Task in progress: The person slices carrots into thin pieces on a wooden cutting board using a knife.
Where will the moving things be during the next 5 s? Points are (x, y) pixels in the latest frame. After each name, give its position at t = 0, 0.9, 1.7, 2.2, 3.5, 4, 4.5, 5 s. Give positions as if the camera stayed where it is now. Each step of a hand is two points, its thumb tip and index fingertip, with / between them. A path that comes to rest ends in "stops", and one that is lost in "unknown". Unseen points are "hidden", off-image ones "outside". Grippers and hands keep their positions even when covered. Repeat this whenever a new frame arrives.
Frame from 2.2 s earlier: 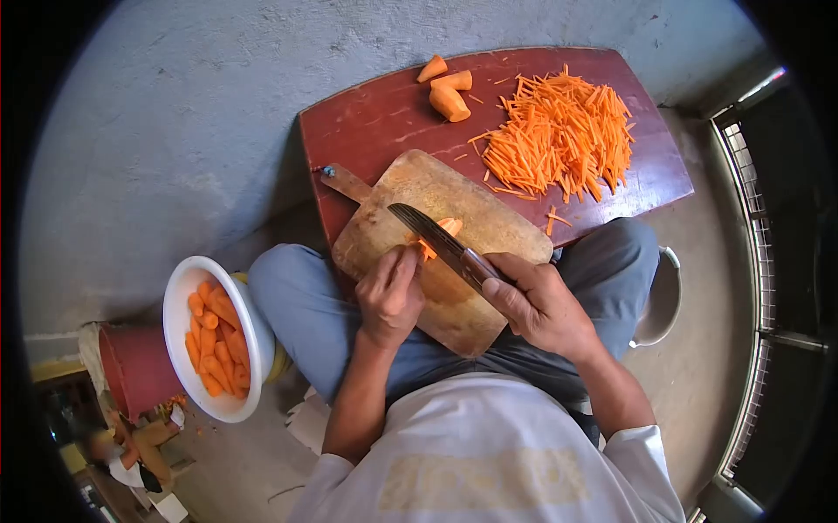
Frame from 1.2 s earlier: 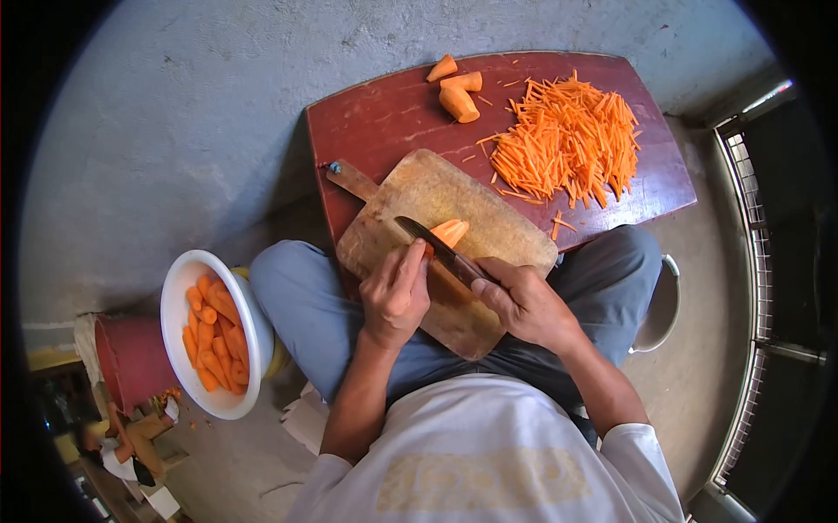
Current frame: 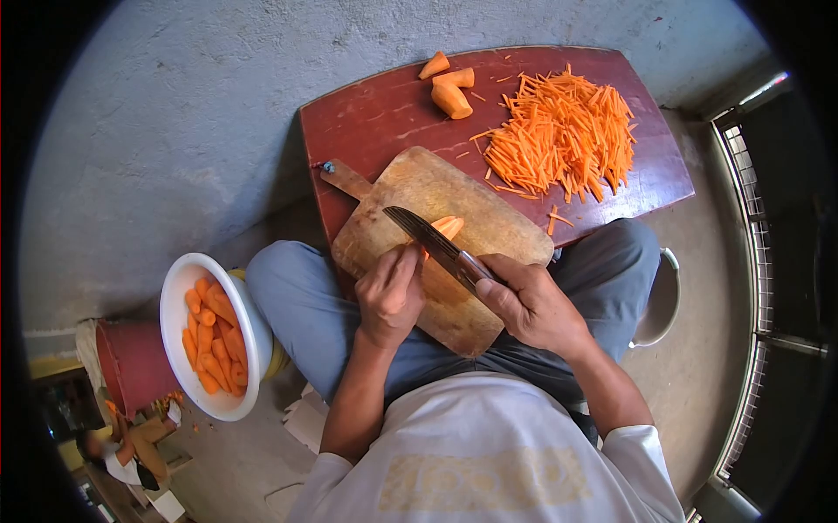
kitchen knife with wooden handle: (437, 243) (436, 242) (434, 258) (463, 269) (430, 276) (428, 278) (422, 275) (469, 212)
sliced carrot piece: (424, 251) (420, 250) (415, 253) (401, 251) (407, 257) (407, 257) (407, 254) (400, 253)
left hand: (415, 257)/(416, 244) (417, 255)/(413, 239) (415, 261)/(412, 244) (407, 255)/(401, 245) (398, 262)/(394, 248) (402, 263)/(395, 255) (403, 262)/(396, 258) (390, 262)/(380, 242)
right hand: (476, 283)/(470, 270) (473, 271)/(457, 256) (468, 285)/(458, 267) (507, 303)/(496, 287) (472, 324)/(467, 298) (471, 329)/(470, 303) (449, 309)/(454, 294) (499, 250)/(489, 243)

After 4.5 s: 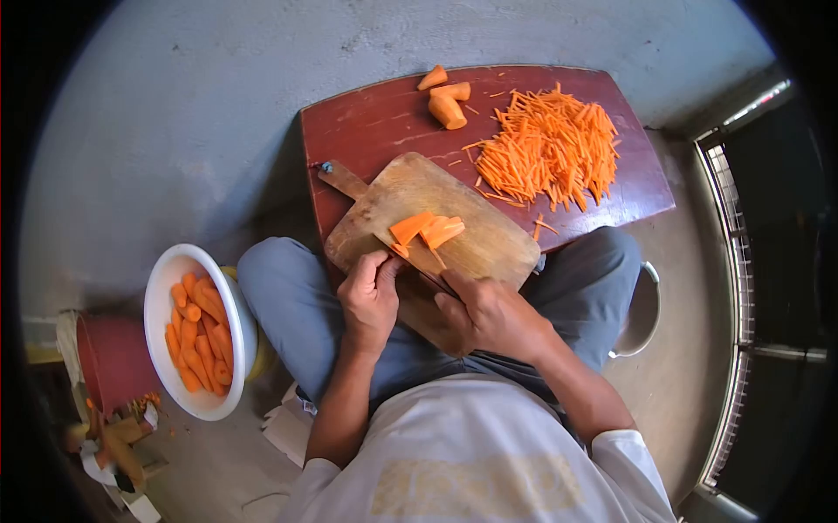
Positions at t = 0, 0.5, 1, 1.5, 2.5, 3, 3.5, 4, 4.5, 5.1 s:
kitchen knife with wooden handle: (416, 269) (462, 212) (478, 206) (493, 196) (433, 278) (413, 266) (415, 268) (417, 280) (407, 273) (406, 277)
sliced carrot piece: (399, 252) (392, 252) (426, 260) (435, 229) (430, 223) stops
left hand: (396, 259)/(390, 254) (383, 259)/(375, 240) (441, 277)/(436, 239) (427, 219)/(427, 196) (407, 291)/(409, 269) (407, 305)/(414, 273) (401, 297)/(411, 275) (401, 296)/(408, 281) (401, 298)/(407, 282) (399, 303)/(405, 283)
right hand: (441, 303)/(446, 290) (491, 248)/(479, 243) (507, 248)/(495, 237) (522, 239)/(513, 246) (468, 319)/(463, 297) (443, 312)/(448, 297) (444, 313)/(451, 298) (447, 320)/(446, 303) (437, 314)/(442, 302) (435, 316)/(439, 302)

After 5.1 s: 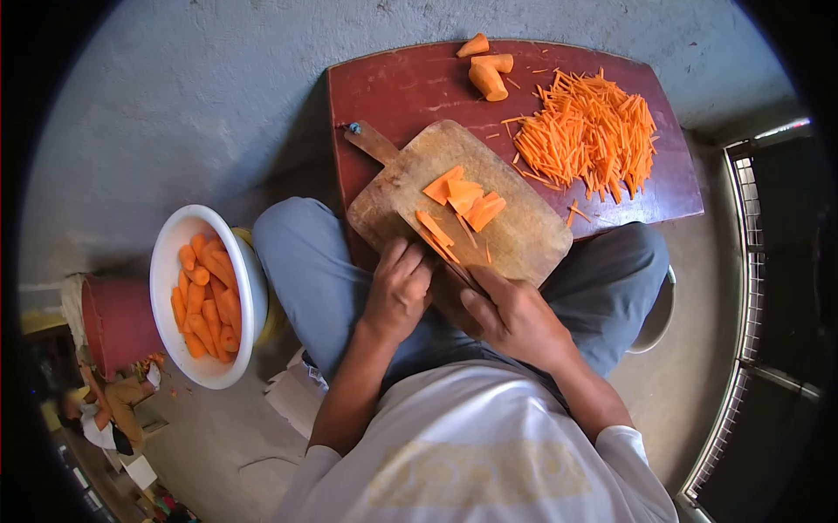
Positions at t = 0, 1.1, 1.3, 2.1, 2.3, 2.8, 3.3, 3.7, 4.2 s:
kitchen knife with wooden handle: (437, 254) (442, 254) (458, 254) (501, 270) (514, 271) (456, 289) (584, 151) (501, 219) (508, 231)
sliced carrot piece: (463, 197) (463, 197) (463, 197) (474, 201) (480, 195) (417, 182) (434, 199) (452, 210) (453, 207)
left hand: (425, 279)/(433, 259) (417, 277)/(426, 262) (423, 267)/(429, 252) (472, 208)/(476, 173) (480, 203)/(491, 176) (427, 188)/(435, 164) (448, 203)/(441, 176) (453, 228)/(455, 196) (469, 250)/(473, 228)
right hand: (465, 299)/(470, 284) (476, 300)/(470, 277) (493, 303)/(487, 275) (539, 319)/(534, 304) (551, 323)/(547, 306) (497, 327)/(495, 312) (594, 189)/(588, 203) (526, 258)/(523, 242) (539, 273)/(532, 267)

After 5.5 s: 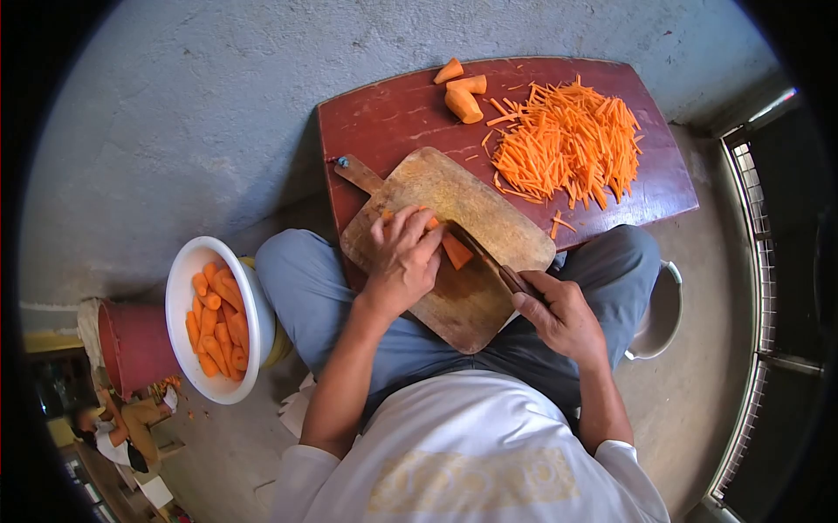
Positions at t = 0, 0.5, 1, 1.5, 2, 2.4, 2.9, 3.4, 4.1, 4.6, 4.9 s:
kitchen knife with wooden handle: (482, 252) (494, 256) (498, 263) (474, 256) (475, 270) (461, 248) (472, 264) (451, 241) (448, 239) (449, 249) (451, 255)
sliced carrot piece: (429, 226) (421, 225) (412, 221) (392, 220) (391, 228) stops
left hand: (435, 250)/(440, 230) (443, 259)/(453, 248) (454, 262)/(453, 241) (435, 255)/(432, 235) (449, 276)/(466, 260) (440, 270)/(454, 253) (449, 265)/(461, 245) (447, 267)/(461, 245) (443, 267)/(458, 250) (443, 269)/(453, 251) (439, 275)/(449, 256)
right hand: (513, 297)/(515, 282) (526, 299)/(519, 295) (530, 301)/(517, 301) (500, 306)/(501, 290) (500, 325)/(502, 301) (488, 296)/(494, 286) (496, 312)/(506, 303) (478, 288)/(483, 275) (477, 286)/(482, 277) (473, 293)/(476, 281) (474, 294)/(476, 282)

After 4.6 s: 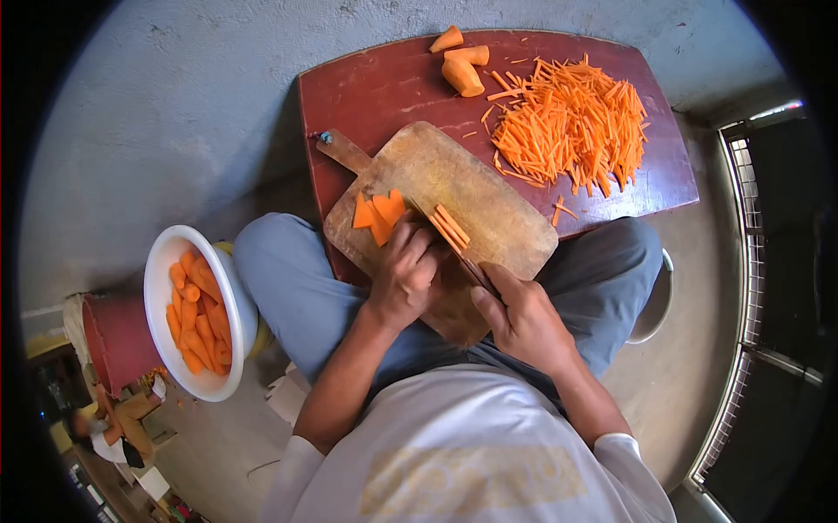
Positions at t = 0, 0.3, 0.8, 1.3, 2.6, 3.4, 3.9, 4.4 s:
kitchen knife with wooden handle: (448, 241) (450, 248) (442, 239) (443, 239) (508, 207) (529, 198) (475, 203) (478, 224)
sliced carrot piece: (380, 214) (380, 214) (380, 214) (380, 214) (380, 206) (390, 212) (400, 216) (392, 214)
left hand: (439, 260)/(450, 241) (434, 265)/(445, 245) (435, 267)/(440, 249) (432, 269)/(439, 252) (422, 232)/(416, 230) (393, 222)/(383, 201) (401, 210)/(397, 190) (428, 243)/(434, 226)
right hand: (474, 291)/(476, 277) (475, 293)/(477, 278) (473, 291)/(473, 274) (468, 290)/(476, 282) (552, 234)/(534, 239) (562, 225)/(546, 231) (506, 245)/(499, 236) (507, 270)/(507, 262)

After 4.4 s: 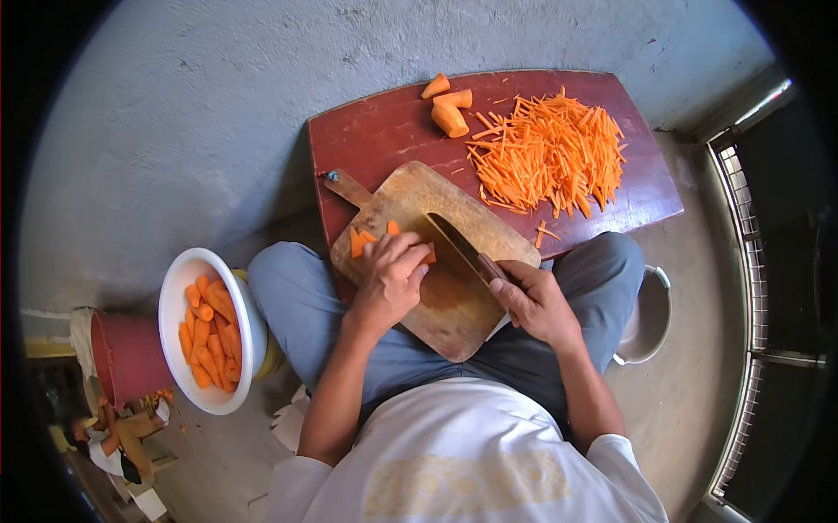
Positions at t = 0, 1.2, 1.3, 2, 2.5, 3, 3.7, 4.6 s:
kitchen knife with wooden handle: (462, 246) (443, 263) (450, 275) (444, 275) (433, 262) (434, 262) (432, 263) (435, 270)
left hand: (421, 266)/(426, 250) (427, 292)/(440, 271) (424, 291)/(438, 270) (426, 291)/(438, 274) (425, 293)/(437, 273) (428, 294)/(436, 276) (427, 296)/(435, 274) (431, 298)/(429, 284)
right hand: (489, 283)/(491, 278) (467, 307)/(474, 297) (474, 319)/(481, 310) (464, 314)/(469, 302) (459, 305)/(463, 295) (457, 306)/(464, 300) (460, 309)/(461, 296) (461, 315)/(460, 299)

